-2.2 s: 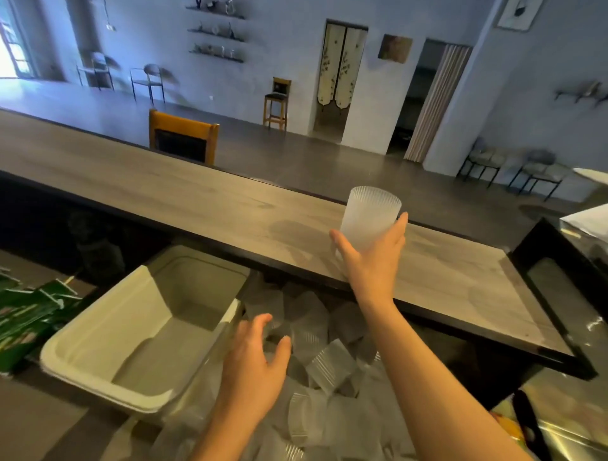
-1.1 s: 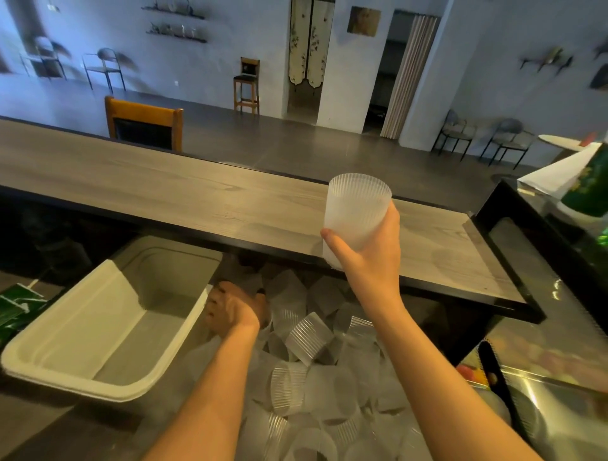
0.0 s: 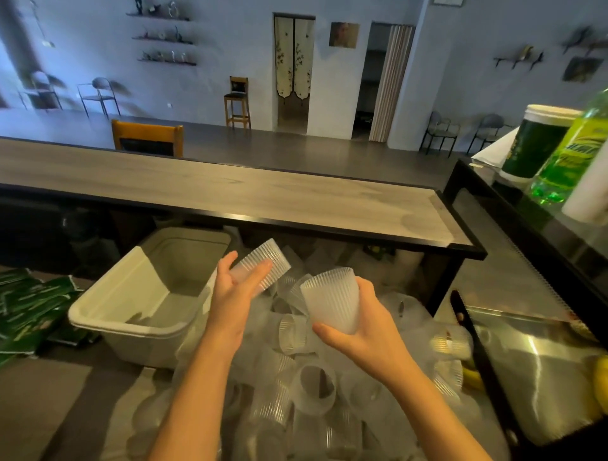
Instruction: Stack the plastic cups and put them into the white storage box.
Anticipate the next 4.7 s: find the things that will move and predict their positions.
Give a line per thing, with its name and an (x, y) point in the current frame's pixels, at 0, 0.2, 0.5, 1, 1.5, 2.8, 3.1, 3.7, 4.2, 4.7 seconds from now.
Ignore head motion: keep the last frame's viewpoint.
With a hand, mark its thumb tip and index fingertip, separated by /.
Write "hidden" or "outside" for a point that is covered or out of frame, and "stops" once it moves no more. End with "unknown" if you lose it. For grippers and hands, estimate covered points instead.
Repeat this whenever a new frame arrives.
stack of ribbed translucent plastic cups: (333, 301) (318, 318) (306, 336) (338, 345) (360, 321) (341, 420) (324, 459) outside outside outside
ribbed translucent plastic cup: (263, 265) (286, 274) (295, 304) hidden hidden hidden hidden hidden hidden hidden
ribbed translucent plastic cup: hidden hidden hidden hidden hidden (295, 371) (287, 429) hidden hidden hidden
left hand: (271, 265)/(243, 248) (291, 273)/(279, 253) (308, 306)/(299, 278) (297, 294)/(286, 282) (306, 310)/(318, 275) (302, 381)/(305, 336) (297, 437)/(316, 384) outside/(303, 442) outside/(176, 409) outside/(169, 417)
right hand: (312, 327)/(338, 282) (295, 344)/(328, 296) (278, 359)/(311, 309) (314, 368)/(347, 324) (340, 341)/(369, 306) (312, 451)/(355, 393) outside/(333, 425) outside outside outside

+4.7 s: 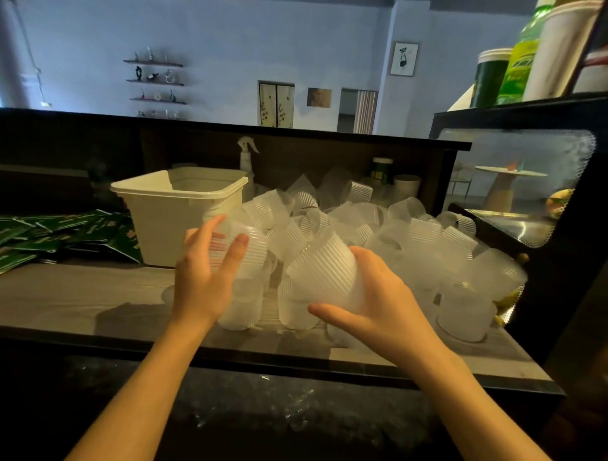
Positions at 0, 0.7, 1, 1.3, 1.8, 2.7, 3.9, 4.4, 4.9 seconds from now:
stack of ribbed translucent plastic cups: (329, 274) (339, 291) (342, 300) (346, 303) (344, 308) (352, 321) (385, 304) (371, 279) (378, 301)
ribbed translucent plastic cup: (236, 250) (313, 260) hidden hidden hidden hidden hidden hidden hidden
ribbed translucent plastic cup: (240, 306) (240, 306) (240, 306) (240, 306) (243, 295) (316, 286) hidden hidden hidden
ribbed translucent plastic cup: (297, 309) (297, 309) (297, 309) (297, 309) (297, 309) hidden (295, 296) (319, 234) (338, 250)
left hand: (244, 235)/(226, 215) (307, 240)/(317, 222) (303, 257)/(310, 232) (268, 289)/(220, 262) (262, 298)/(219, 264) (321, 288)/(306, 250) (315, 297)/(274, 262) (324, 229)/(309, 215) (343, 245)/(329, 223)
right hand: (311, 309)/(339, 251) (317, 334)/(343, 260) (327, 345)/(351, 270) (332, 346)/(357, 276) (331, 348)/(354, 285) (334, 367)/(354, 290) (366, 334)/(391, 278) (362, 313)/(377, 264) (364, 334)/(381, 275)

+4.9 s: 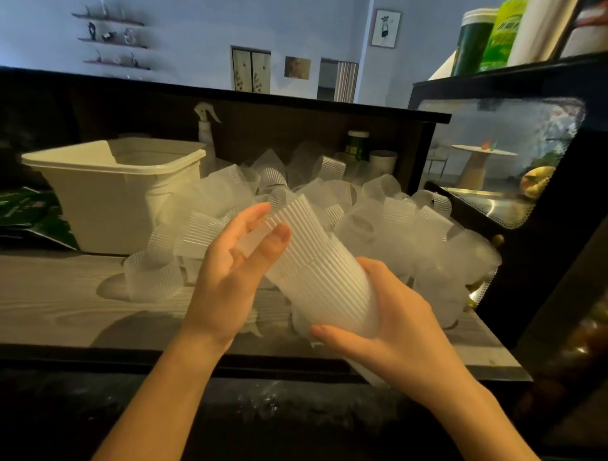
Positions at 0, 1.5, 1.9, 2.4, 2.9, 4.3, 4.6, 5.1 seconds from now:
stack of ribbed translucent plastic cups: (334, 299) (390, 301) (381, 306) (410, 309) (471, 313) (409, 319) (412, 321) (417, 317)
ribbed translucent plastic cup: (306, 325) (295, 279) (339, 255) hidden hidden hidden hidden hidden
ribbed translucent plastic cup: hidden hidden hidden hidden (378, 302) (368, 274) hidden hidden
left hand: (290, 233)/(281, 204) (317, 285)/(279, 250) (350, 258)/(328, 220) (371, 256)/(359, 234) (410, 323)/(349, 258) (377, 269)/(362, 240) (362, 271)/(347, 250) (313, 294)/(303, 240)
right hand: (314, 341)/(339, 267) (368, 334)/(403, 277) (361, 357)/(389, 288) (393, 355)/(418, 280) (452, 341)/(488, 290) (398, 370)/(412, 296) (398, 360)/(418, 294) (404, 348)/(423, 291)

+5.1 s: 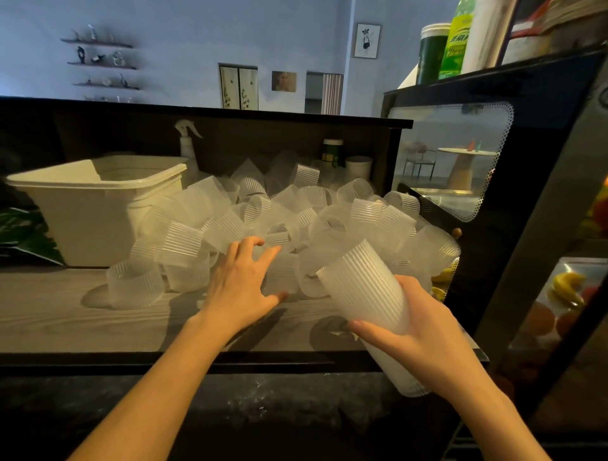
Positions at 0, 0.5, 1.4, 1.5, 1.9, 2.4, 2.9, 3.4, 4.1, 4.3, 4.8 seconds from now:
stack of ribbed translucent plastic cups: (371, 302) (369, 304) (352, 309) (349, 310) (332, 307) (328, 305) (361, 301) (359, 299) (356, 299) (355, 298) (344, 293)
ribbed translucent plastic cup: hidden hidden hidden hidden hidden hidden (295, 270) (292, 266) (283, 249) (279, 242) (298, 247)
left hand: (287, 292)/(276, 242) (280, 301)/(274, 253) (277, 273)/(264, 248) (273, 269)/(263, 244) (265, 262)/(279, 240) (276, 259)/(304, 238) (281, 288)/(294, 241) (269, 293)/(295, 240) (288, 269)/(279, 225) (293, 252)/(270, 210) (286, 242)/(289, 220)
right hand: (356, 328)/(379, 279) (353, 327)/(378, 280) (332, 333)/(360, 288) (328, 332)/(356, 290) (315, 340)/(335, 286) (318, 342)/(334, 277) (346, 332)/(369, 273) (346, 329)/(367, 274) (343, 325)/(364, 275) (341, 324)/(364, 277) (330, 325)/(352, 271)

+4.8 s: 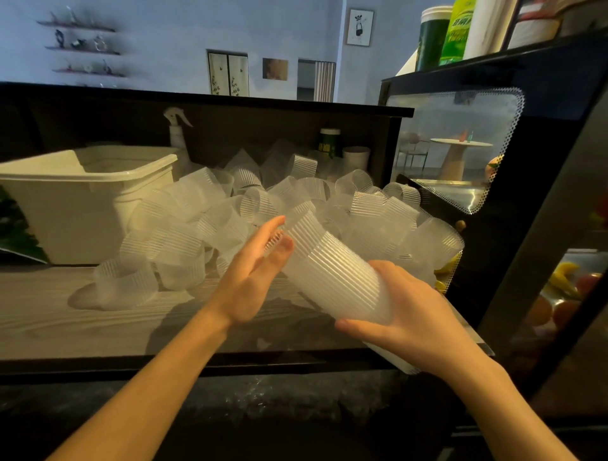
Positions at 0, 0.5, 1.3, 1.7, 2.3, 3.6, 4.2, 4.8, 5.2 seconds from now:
stack of ribbed translucent plastic cups: (350, 290) (406, 291) (414, 306) (407, 306) (384, 317) (397, 308) (412, 312) (462, 330) (487, 326)
ribbed translucent plastic cup: hidden (327, 278) (332, 278) (321, 279) (295, 265) hidden hidden hidden hidden
ribbed translucent plastic cup: hidden hidden hidden hidden hidden (306, 274) (343, 244) hidden hidden
left hand: (289, 237)/(290, 213) (310, 253)/(301, 239) (342, 257)/(311, 271) (333, 267)/(311, 264) (294, 253)/(299, 254) (321, 285)/(318, 234) (344, 231)/(333, 217) (393, 258)/(397, 244) (383, 261)/(364, 219)
right hand: (337, 325)/(357, 266) (392, 322)/(415, 267) (403, 338)/(423, 283) (397, 340)/(415, 285) (372, 348)/(391, 292) (383, 339)/(408, 289) (402, 347)/(425, 293) (455, 370)/(475, 310) (478, 361)/(503, 311)

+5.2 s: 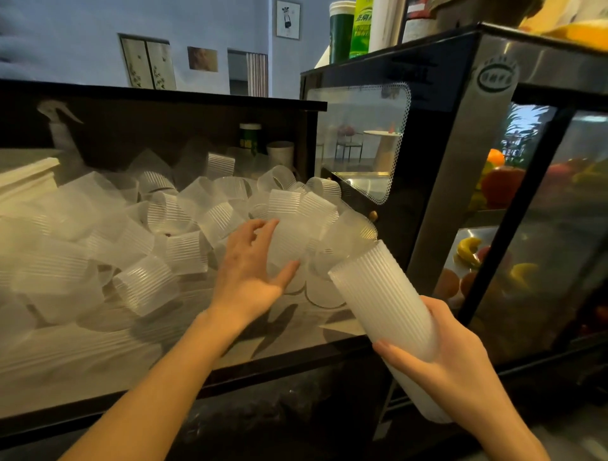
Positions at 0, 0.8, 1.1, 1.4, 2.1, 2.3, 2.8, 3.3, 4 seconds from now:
stack of ribbed translucent plastic cups: (389, 316) (369, 303) (355, 301) (339, 304) (327, 294) (335, 290) (339, 283) (333, 272) (355, 271)
ribbed translucent plastic cup: (290, 242) (279, 241) (269, 235) (258, 226) (281, 228) (294, 225) (296, 217) hidden hidden
left hand: (299, 261)/(278, 219) (285, 262)/(283, 222) (285, 248)/(270, 215) (274, 227)/(257, 200) (264, 216)/(268, 212) (270, 221)/(276, 207) (266, 218)/(281, 207) (281, 235)/(292, 215) (294, 254)/(292, 200)
right hand: (380, 354)/(404, 298) (361, 336)/(382, 288) (345, 329)/(367, 283) (324, 327)/(348, 275) (318, 324)/(342, 271) (324, 318)/(349, 269) (323, 320)/(355, 263) (319, 314)/(351, 259) (338, 304)/(374, 260)

